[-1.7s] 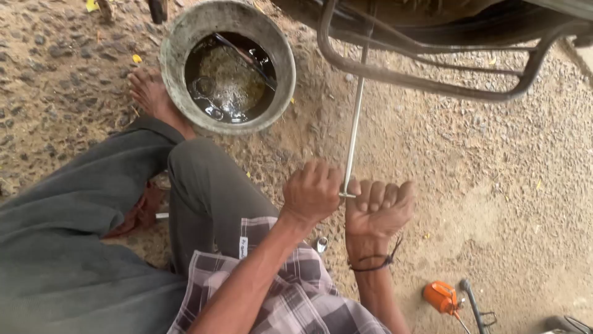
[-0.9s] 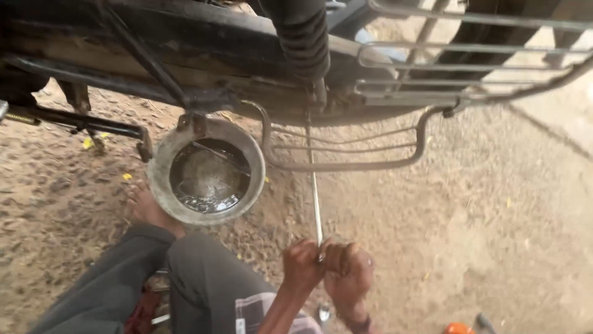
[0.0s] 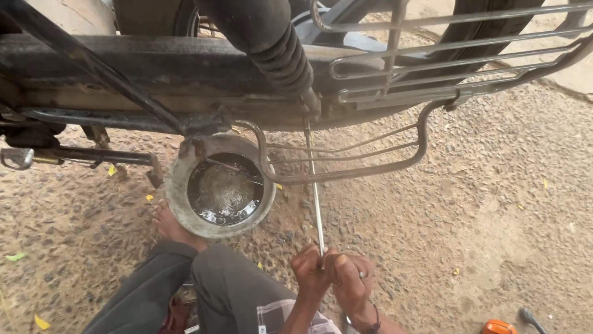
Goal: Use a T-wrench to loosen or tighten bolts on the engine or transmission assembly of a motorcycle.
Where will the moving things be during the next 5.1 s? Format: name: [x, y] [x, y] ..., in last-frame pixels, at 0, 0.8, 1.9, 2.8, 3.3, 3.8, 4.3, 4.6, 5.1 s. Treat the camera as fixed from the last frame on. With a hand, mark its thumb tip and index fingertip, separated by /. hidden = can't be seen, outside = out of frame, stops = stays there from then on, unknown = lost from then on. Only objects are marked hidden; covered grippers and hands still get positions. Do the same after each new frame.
long steel T-wrench: [316, 202] [319, 203] [306, 205] [320, 199] [324, 200] [321, 194] [303, 209] [302, 181] [304, 198]
left hand: [332, 248]/[317, 270] [334, 249]/[320, 264] [315, 246]/[308, 266] [338, 247]/[302, 232] [345, 264]/[294, 220] [384, 244]/[367, 256] [360, 251]/[350, 277] [306, 247]/[309, 265] [274, 235]/[287, 249]
right hand: [343, 259]/[341, 283] [351, 248]/[349, 271] [313, 252]/[315, 270] [344, 258]/[315, 249] [334, 264]/[323, 260] [331, 260]/[326, 255] [320, 277]/[317, 275] [347, 256]/[343, 239] [326, 256]/[328, 248]

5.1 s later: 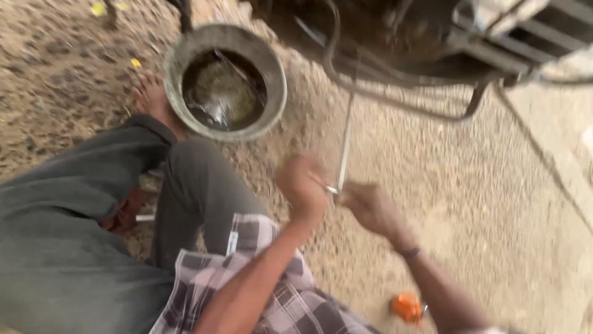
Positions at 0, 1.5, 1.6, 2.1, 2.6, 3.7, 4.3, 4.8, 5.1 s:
long steel T-wrench: [347, 135] [335, 139] [337, 140] [339, 137] [338, 138] [318, 147] [339, 180] [361, 186] [389, 175]
left hand: [314, 157]/[320, 176] [310, 188]/[301, 194] [320, 192]/[309, 194] [324, 187]/[315, 205] [309, 204]/[306, 210] [306, 210]/[301, 200] [322, 177]/[318, 181] [372, 160]/[372, 152] [407, 144]/[409, 140]
right hand: [339, 196]/[337, 192] [377, 193]/[367, 218] [376, 193]/[368, 219] [387, 191]/[371, 213] [389, 196]/[375, 223] [311, 215]/[318, 194] [350, 235]/[333, 238] [357, 245]/[357, 224] [375, 231]/[367, 213]

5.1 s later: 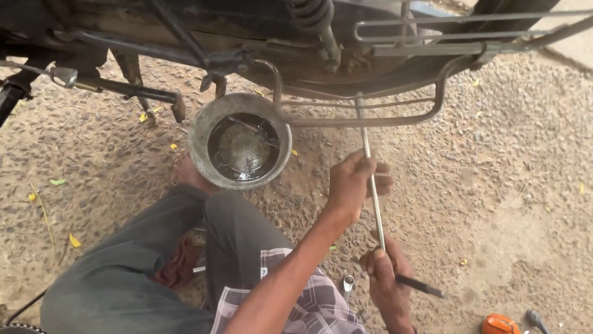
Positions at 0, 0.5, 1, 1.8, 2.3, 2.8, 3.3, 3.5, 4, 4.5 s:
long steel T-wrench: [373, 190] [368, 162] [369, 159] [355, 158] [346, 155] [361, 153] [365, 161] [358, 157] [357, 157] [357, 152]
left hand: [372, 156]/[378, 152] [366, 120]/[377, 126] [367, 124]/[371, 115] [410, 204]/[399, 180] [330, 208]/[326, 193] [318, 209]/[325, 201] [316, 196]/[309, 184] [349, 260]/[340, 233] [331, 220]/[328, 238] [337, 219]/[335, 234]
right hand: [379, 249]/[371, 233] [374, 214]/[374, 195] [376, 212]/[377, 193] [356, 257]/[354, 240] [342, 220]/[342, 216] [360, 207]/[366, 230] [351, 224]/[358, 224] [349, 217]/[350, 216] [343, 216]/[356, 229] [354, 224]/[356, 220]

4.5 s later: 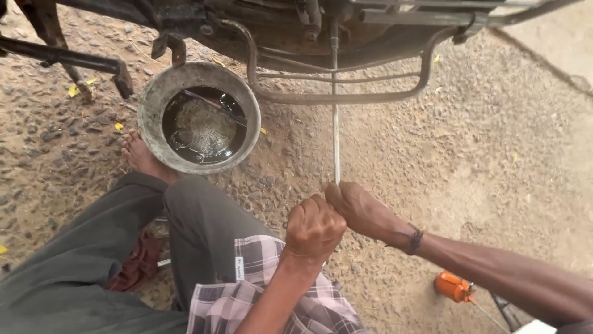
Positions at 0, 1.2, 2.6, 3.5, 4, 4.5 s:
long steel T-wrench: [335, 130] [340, 129] [339, 143] [327, 125] [325, 132] [352, 132]
left hand: [318, 203]/[317, 218] [323, 210]/[311, 224] [357, 209]/[340, 222] [335, 222]/[332, 230] [321, 202]/[335, 223] [332, 237]/[338, 245]
right hand: [332, 205]/[335, 200] [334, 209]/[331, 204] [401, 227]/[368, 217] [297, 208]/[293, 217] [251, 227]/[282, 229] [327, 195]/[344, 212]

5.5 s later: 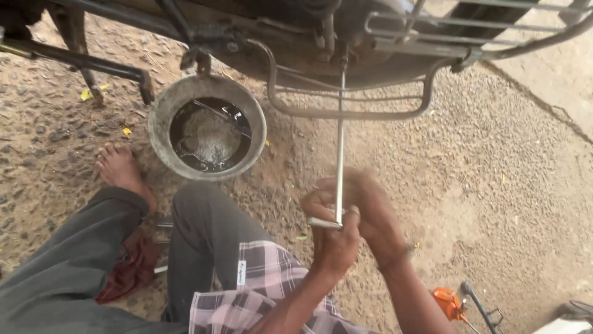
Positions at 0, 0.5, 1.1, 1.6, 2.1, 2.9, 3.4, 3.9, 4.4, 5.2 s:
long steel T-wrench: [340, 156] [351, 150] [349, 152] [353, 157] [345, 157] [352, 165] [349, 170] [327, 154] [302, 153] [317, 152]
left hand: [350, 212]/[333, 198] [344, 225]/[313, 198] [333, 206]/[345, 230] [350, 224]/[350, 198] [354, 238]/[320, 238] [358, 248]/[321, 247] [352, 252]/[319, 250] [330, 238]/[330, 242] [284, 220]/[296, 209] [325, 212]/[339, 218]
right hand: [355, 187]/[335, 173] [341, 172]/[333, 172] [347, 211]/[339, 216] [354, 203]/[351, 222] [342, 234]/[350, 224] [411, 254]/[406, 245] [453, 239]/[404, 266] [346, 225]/[352, 249] [203, 213]/[221, 206] [357, 221]/[348, 218]

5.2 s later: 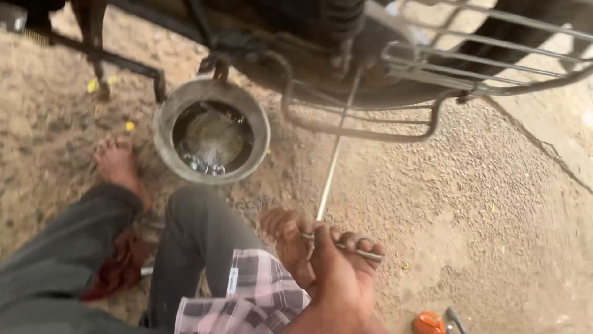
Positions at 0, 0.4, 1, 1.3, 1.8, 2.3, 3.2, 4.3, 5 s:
long steel T-wrench: [332, 167] [363, 177] [363, 175] [362, 181] [368, 178] [327, 161] [346, 180] stops
left hand: [334, 228]/[348, 236] [362, 238]/[376, 244] [360, 245]/[357, 228] [370, 260]/[365, 242] [380, 254]/[376, 252] [319, 227]/[329, 224] [299, 237]/[312, 235] [272, 227]/[294, 227] [343, 244]/[339, 226]
right hand: [360, 241]/[352, 236] [368, 253]/[367, 248] [366, 245]/[371, 243] [374, 254]/[383, 259] [409, 261]/[397, 246] [248, 229]/[258, 221] [337, 229]/[332, 219] [339, 250]/[341, 253] [348, 246]/[362, 252]

